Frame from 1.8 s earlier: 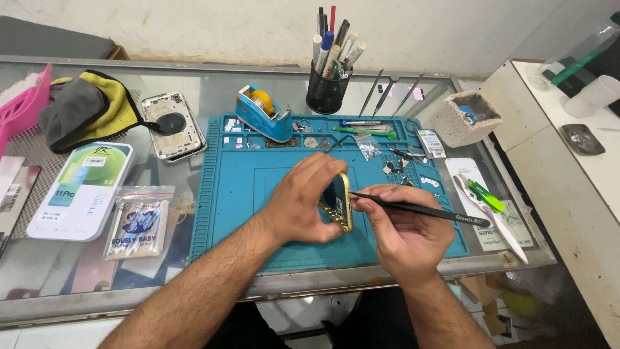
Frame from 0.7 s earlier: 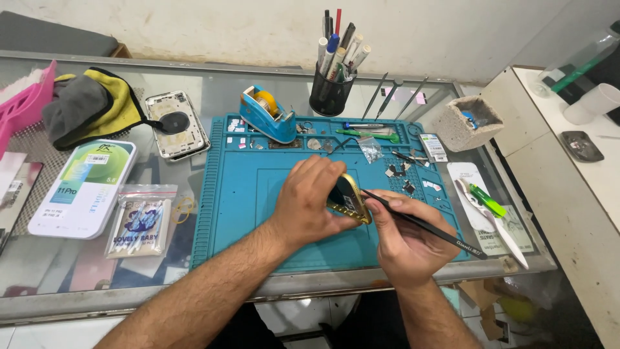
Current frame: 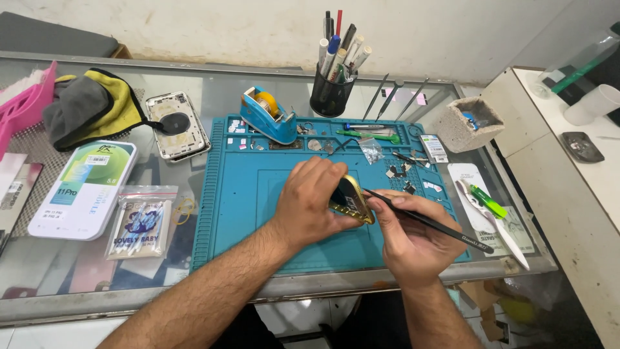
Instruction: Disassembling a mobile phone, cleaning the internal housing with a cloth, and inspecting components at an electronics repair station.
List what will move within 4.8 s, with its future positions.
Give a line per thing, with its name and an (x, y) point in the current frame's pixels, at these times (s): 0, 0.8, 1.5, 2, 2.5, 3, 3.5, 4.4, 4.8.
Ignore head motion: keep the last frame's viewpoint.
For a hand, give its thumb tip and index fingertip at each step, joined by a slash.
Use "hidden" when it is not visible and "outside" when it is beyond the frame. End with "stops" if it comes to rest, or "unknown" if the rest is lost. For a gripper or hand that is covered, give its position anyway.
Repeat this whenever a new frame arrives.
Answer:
black precision blade tool: (428, 221) (429, 218) (432, 215) (432, 218) (425, 223) (419, 231) (414, 239) (416, 242) (424, 235)
left hand: (371, 211)/(345, 173) (371, 212)/(346, 175) (373, 217)/(347, 174) (374, 220)/(347, 175) (375, 224)/(348, 176) (373, 221)/(348, 175) stops
right hand: (373, 202)/(391, 203) (375, 200)/(394, 200) (374, 195)/(393, 199) (378, 197)/(396, 201) (374, 200)/(394, 205) (371, 203)/(392, 214) (366, 208)/(391, 217) (370, 206)/(382, 216) (372, 210)/(395, 216)

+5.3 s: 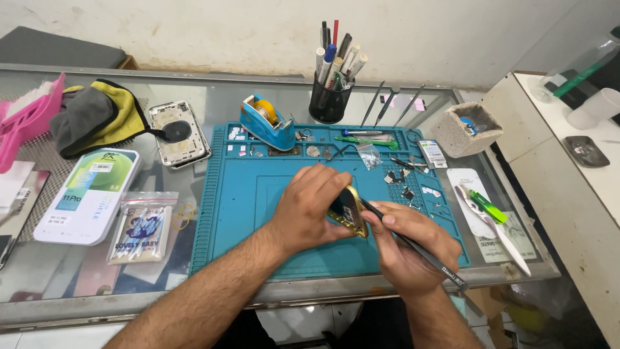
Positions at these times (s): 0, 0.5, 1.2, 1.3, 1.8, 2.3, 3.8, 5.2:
black precision blade tool: (413, 243) (414, 238) (423, 228) (423, 228) (423, 229) (425, 229) (421, 229) (422, 221)
left hand: (364, 219)/(349, 186) (356, 218)/(352, 180) (360, 216)/(351, 178) (359, 215)/(352, 179) (358, 218)/(353, 179) (351, 215)/(353, 178) (350, 215)/(352, 176) (357, 215)/(348, 177)

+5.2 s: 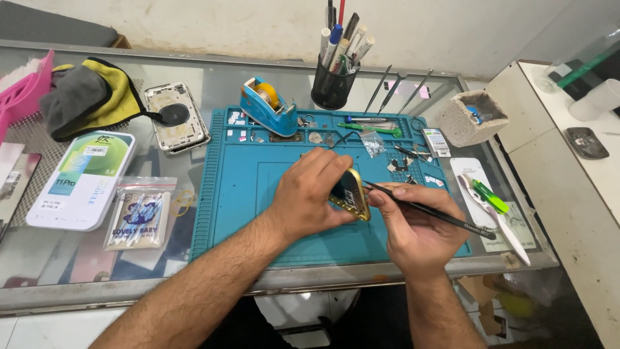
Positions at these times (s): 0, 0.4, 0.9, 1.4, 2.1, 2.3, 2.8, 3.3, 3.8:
black precision blade tool: (429, 209) (409, 231) (414, 226) (405, 237) (406, 235) (409, 233) (430, 217) (427, 219) (427, 227)
left hand: (361, 203)/(354, 164) (358, 200)/(350, 164) (360, 201)/(351, 164) (368, 202)/(349, 165) (363, 198)/(350, 165) (363, 203)/(351, 165) (364, 202)/(355, 163) (360, 202)/(355, 164) (348, 202)/(353, 161)
right hand: (376, 193)/(397, 198) (362, 199)/(383, 210) (368, 198)/(390, 207) (360, 199)/(380, 214) (364, 199)/(384, 213) (363, 198)/(385, 210) (381, 199)/(404, 206) (374, 198)/(400, 206) (376, 211)/(398, 215)

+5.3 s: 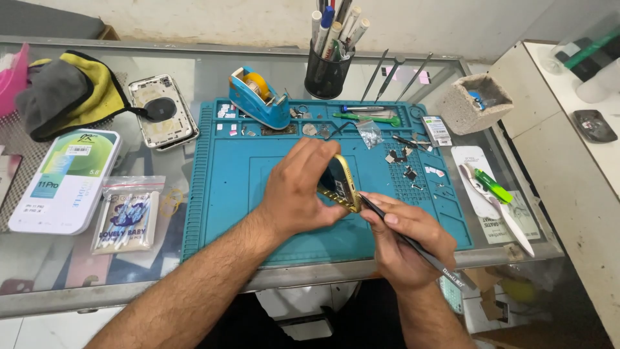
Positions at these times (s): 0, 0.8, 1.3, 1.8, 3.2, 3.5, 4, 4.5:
gold phone frame: (337, 183) (336, 181) (337, 182) (337, 182) (338, 183) (339, 182) (309, 172) (309, 173)
black precision blade tool: (412, 241) (406, 246) (419, 235) (420, 238) (412, 249) (418, 238) (419, 196) (413, 194)
left hand: (342, 198)/(338, 153) (367, 193)/(332, 158) (366, 194)/(334, 156) (366, 194)/(334, 157) (366, 196)/(335, 156) (367, 196)/(336, 153) (338, 195)/(345, 126) (340, 198)/(344, 129)
right hand: (364, 215)/(388, 223) (364, 212)/(386, 225) (372, 214)/(397, 218) (365, 215)/(388, 221) (372, 218)/(367, 204) (375, 213)/(402, 223) (390, 181)/(403, 185) (387, 181)/(400, 183)

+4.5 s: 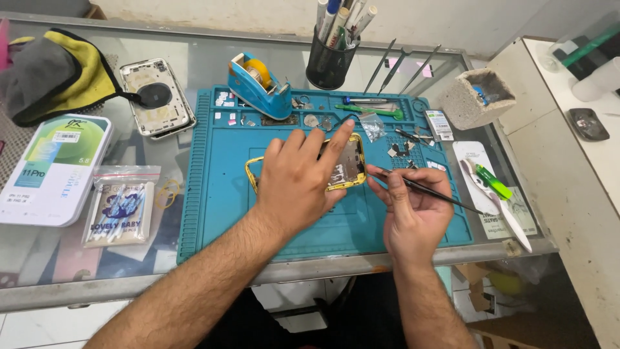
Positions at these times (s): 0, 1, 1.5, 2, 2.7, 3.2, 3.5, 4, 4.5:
gold phone frame: (312, 167) (333, 161) (322, 153) (324, 161) (325, 181) (326, 180) (322, 181) (325, 176) (318, 171)
black precision blade tool: (428, 191) (482, 227) (482, 213) (466, 203) stops
white toothbrush: (496, 204) (496, 204) (496, 204) (497, 199) (407, 225) (366, 225) (384, 219) (477, 189) (528, 196)
left hand: (343, 192)/(351, 121) (345, 178)/(350, 113) (322, 174)/(343, 107) (321, 172)/(353, 120) (336, 189)/(361, 151) (332, 186)/(360, 152) (331, 183)/(358, 152) (325, 184)/(356, 149) (318, 195)/(342, 141)
right hand: (393, 176)/(407, 178) (459, 199)/(458, 193) (486, 208)/(473, 191) (488, 201)/(497, 185) (406, 238)/(395, 220) (369, 235)/(362, 212) (381, 231)/(375, 212) (467, 197)/(465, 186) (537, 198)/(541, 181)

